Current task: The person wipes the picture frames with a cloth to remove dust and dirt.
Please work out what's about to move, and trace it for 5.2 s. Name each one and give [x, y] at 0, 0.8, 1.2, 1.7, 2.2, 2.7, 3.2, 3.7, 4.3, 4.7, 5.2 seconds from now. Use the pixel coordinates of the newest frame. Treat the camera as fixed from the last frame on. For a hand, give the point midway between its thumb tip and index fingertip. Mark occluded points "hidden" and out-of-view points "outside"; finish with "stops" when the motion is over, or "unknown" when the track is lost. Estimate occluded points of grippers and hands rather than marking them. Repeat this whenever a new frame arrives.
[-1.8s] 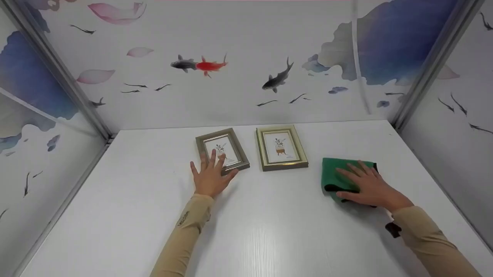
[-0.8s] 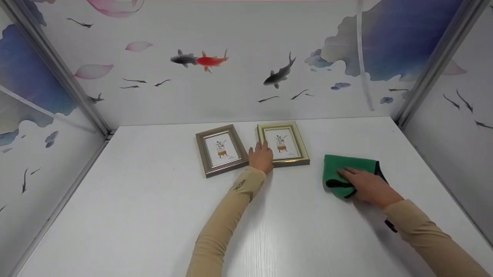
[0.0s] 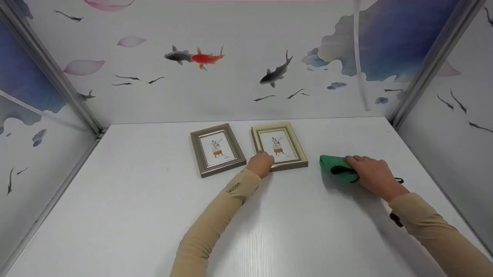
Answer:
gold picture frame: [279, 145] [288, 174] [293, 187] stops
green cloth with black trim: [345, 168] [336, 152] [315, 152] [297, 157] [274, 158] [273, 156] [299, 154] [270, 157] [302, 161] [292, 162] [273, 163]
left hand: [271, 165] [274, 195] [276, 207] stops
right hand: [354, 168] [345, 153] [324, 151] [301, 160] [274, 162] [279, 162] [299, 161] [273, 163] [304, 169] [293, 172] [279, 172]

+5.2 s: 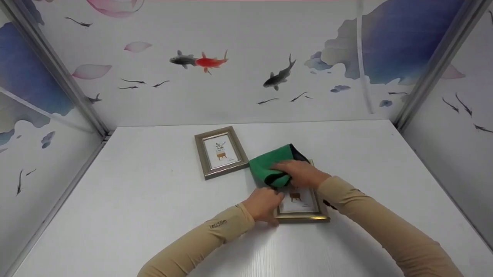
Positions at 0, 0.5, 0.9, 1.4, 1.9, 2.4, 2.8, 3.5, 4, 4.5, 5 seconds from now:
green cloth with black trim: [277, 165] [297, 163] [312, 159] [315, 168] [322, 186] [314, 165] [313, 162] [323, 192] [310, 165] [307, 164] [317, 192]
right hand: [282, 175] [306, 171] [318, 166] [321, 176] [326, 198] [318, 172] [318, 168] [324, 202] [310, 173] [309, 174] [327, 203]

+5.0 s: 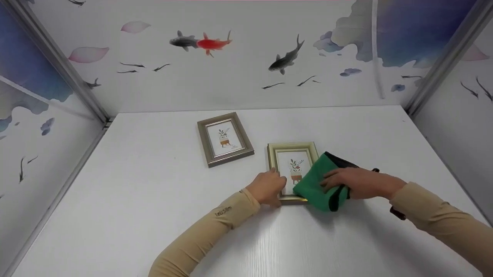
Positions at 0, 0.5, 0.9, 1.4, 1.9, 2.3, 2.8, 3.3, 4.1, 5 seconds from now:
green cloth with black trim: [324, 181] [315, 162] [310, 149] [285, 150] [293, 151] [312, 153] [308, 153] [288, 161] [300, 164] [311, 173]
right hand: [334, 192] [323, 170] [314, 161] [288, 157] [301, 161] [315, 166] [303, 164] [298, 174] [300, 176] [319, 185]

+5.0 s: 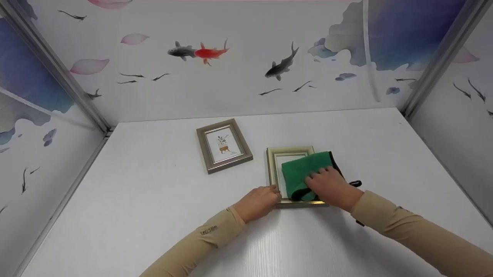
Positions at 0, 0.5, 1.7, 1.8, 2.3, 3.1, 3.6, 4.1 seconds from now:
green cloth with black trim: [310, 176] [309, 176] [294, 184] [304, 180] [300, 187] [311, 189] [289, 197] [307, 180]
left hand: [281, 203] [276, 159] stops
right hand: [318, 188] [316, 188] [301, 198] [310, 195] [302, 202] [322, 203] [292, 210] [318, 191]

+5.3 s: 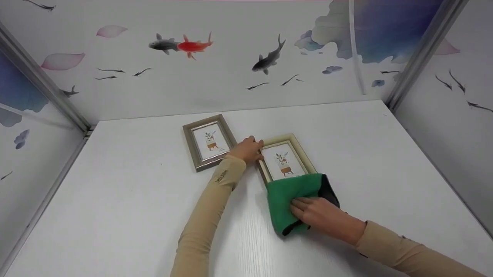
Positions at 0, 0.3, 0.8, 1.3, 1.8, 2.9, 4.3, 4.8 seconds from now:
green cloth with black trim: [299, 202] [276, 209] [319, 191] [293, 195] [270, 172] [280, 189] [283, 193] [274, 177]
right hand: [299, 210] [285, 219] [327, 201] [304, 206] [274, 179] [285, 202] [278, 205] [272, 190]

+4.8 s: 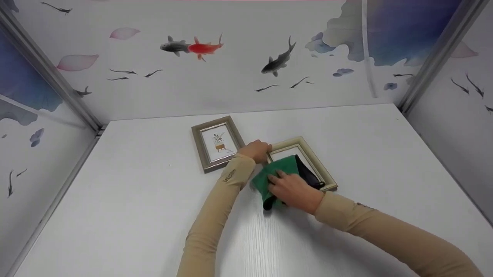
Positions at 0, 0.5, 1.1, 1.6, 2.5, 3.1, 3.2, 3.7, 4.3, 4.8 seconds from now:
gold picture frame: [299, 169] [301, 170] [298, 170] [306, 175] [308, 179] [309, 180] [310, 180] [310, 180] [311, 182] [313, 183]
green cloth with black trim: [283, 180] [277, 165] [314, 144] [298, 158] [288, 156] [287, 153] [284, 151] [280, 157] [288, 141] [300, 141]
left hand: [271, 157] [274, 152] [295, 190] [295, 204] [292, 207] [293, 207] stops
right hand: [280, 193] [276, 174] [322, 145] [307, 164] [288, 165] [286, 161] [283, 155] [278, 167] [285, 148] [310, 139]

